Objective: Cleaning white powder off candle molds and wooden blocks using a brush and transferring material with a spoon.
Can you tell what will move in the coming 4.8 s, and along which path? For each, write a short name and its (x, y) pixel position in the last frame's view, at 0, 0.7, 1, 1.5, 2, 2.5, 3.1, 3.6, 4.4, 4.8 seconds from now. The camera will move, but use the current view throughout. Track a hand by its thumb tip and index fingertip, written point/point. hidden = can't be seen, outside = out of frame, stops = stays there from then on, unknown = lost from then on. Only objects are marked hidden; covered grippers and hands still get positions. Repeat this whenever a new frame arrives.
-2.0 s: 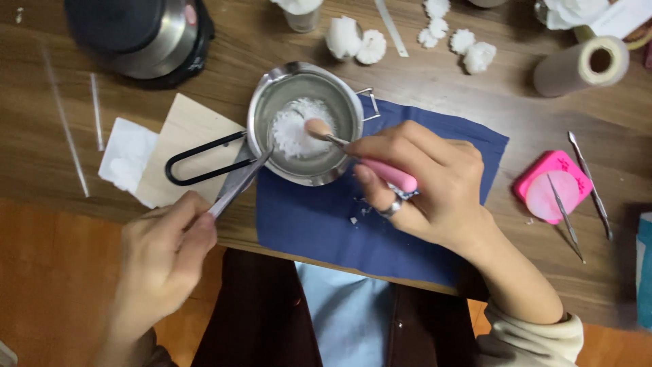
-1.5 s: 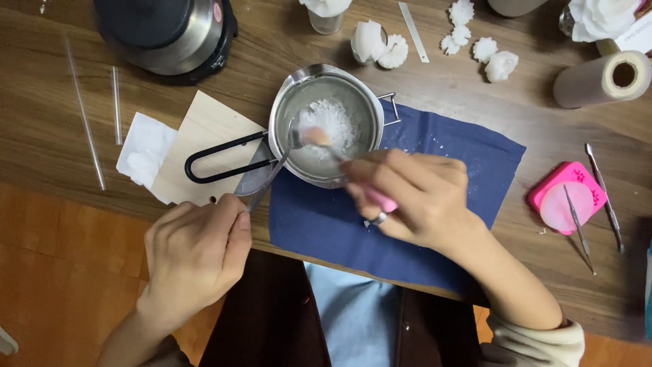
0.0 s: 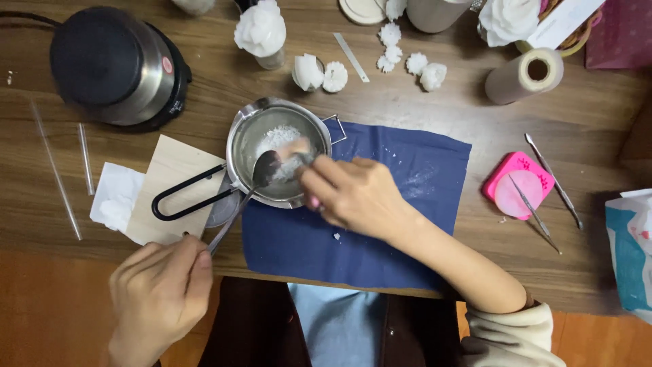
long metal spoon: (239, 209) (201, 211) (258, 229) (302, 238) (303, 231) (302, 232) (291, 232) (284, 246) (278, 247) (290, 245)
pink-handled brush: (305, 175) (291, 171) (410, 141) (421, 142) (411, 175) (416, 162) (359, 162) (385, 193) (427, 215) (373, 229)
left hand: (195, 249)/(198, 266) (149, 266)/(154, 283) (202, 277)/(202, 287) (260, 262)/(247, 291) (268, 259)/(254, 285) (264, 261)/(253, 286) (260, 257)/(256, 274) (245, 271)/(240, 287) (244, 262)/(241, 283) (260, 258)/(253, 276)
right hand: (310, 184)/(313, 179) (303, 175)/(286, 178) (413, 141)/(407, 145) (426, 143)/(415, 143) (406, 189)/(412, 188) (419, 168)/(424, 173) (363, 171)/(358, 165) (387, 203)/(380, 198) (431, 209)/(437, 222) (370, 230)/(376, 234)

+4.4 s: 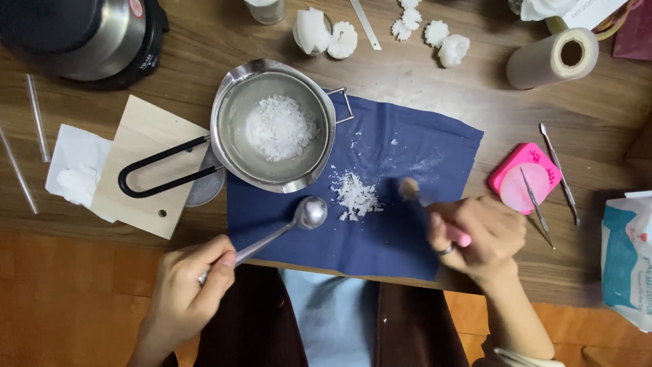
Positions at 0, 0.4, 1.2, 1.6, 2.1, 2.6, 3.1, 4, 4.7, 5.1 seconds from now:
long metal spoon: (268, 241) (281, 238) (267, 231) (262, 244) (268, 246) (240, 243) (256, 231) (279, 237) (215, 201) (224, 197)
pink-handled brush: (435, 215) (375, 226) (366, 223) (432, 196) (405, 229) (410, 209) (347, 217) (383, 241) (291, 185) (282, 182)
left hand: (229, 256)/(225, 279) (247, 252)/(238, 270) (233, 245)/(223, 267) (223, 256)/(214, 280) (233, 260)/(224, 285) (202, 262)/(198, 292) (222, 246)/(217, 273) (235, 249)/(235, 285) (172, 247)/(191, 259) (187, 244)/(194, 259)
right hand: (442, 210)/(444, 223) (372, 228)/(378, 232) (371, 228)/(383, 238) (431, 194)/(430, 205) (397, 221)/(410, 239) (416, 206)/(420, 221) (344, 219)/(343, 220) (388, 244)/(379, 239) (289, 201)/(286, 188) (289, 190)/(281, 183)

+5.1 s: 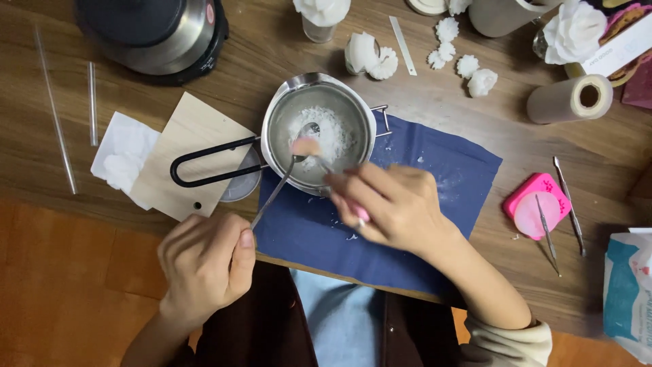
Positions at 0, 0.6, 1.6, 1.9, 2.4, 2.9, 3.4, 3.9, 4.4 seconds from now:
long metal spoon: (275, 191) (281, 192) (281, 197) (258, 210) (258, 218) (281, 232) (306, 246) (306, 246) (318, 246)
pink-handled brush: (333, 181) (338, 201) (357, 197) (383, 236) (376, 210) (384, 215) (410, 232) (411, 230) (448, 215)
left hand: (241, 230)/(240, 246) (243, 235)/(240, 250) (242, 245)/(237, 254) (207, 268)/(218, 268) (205, 273)/(216, 275) (230, 279)/(229, 278) (265, 278)/(251, 286) (265, 280)/(252, 287) (287, 255)/(282, 279)
right hand: (339, 189)/(331, 183) (338, 216)/(331, 203) (359, 211)/(347, 196) (401, 252)/(402, 258) (374, 207)/(379, 214) (389, 217)/(390, 227) (413, 239)/(423, 243) (414, 229)/(409, 237) (451, 219)/(444, 217)

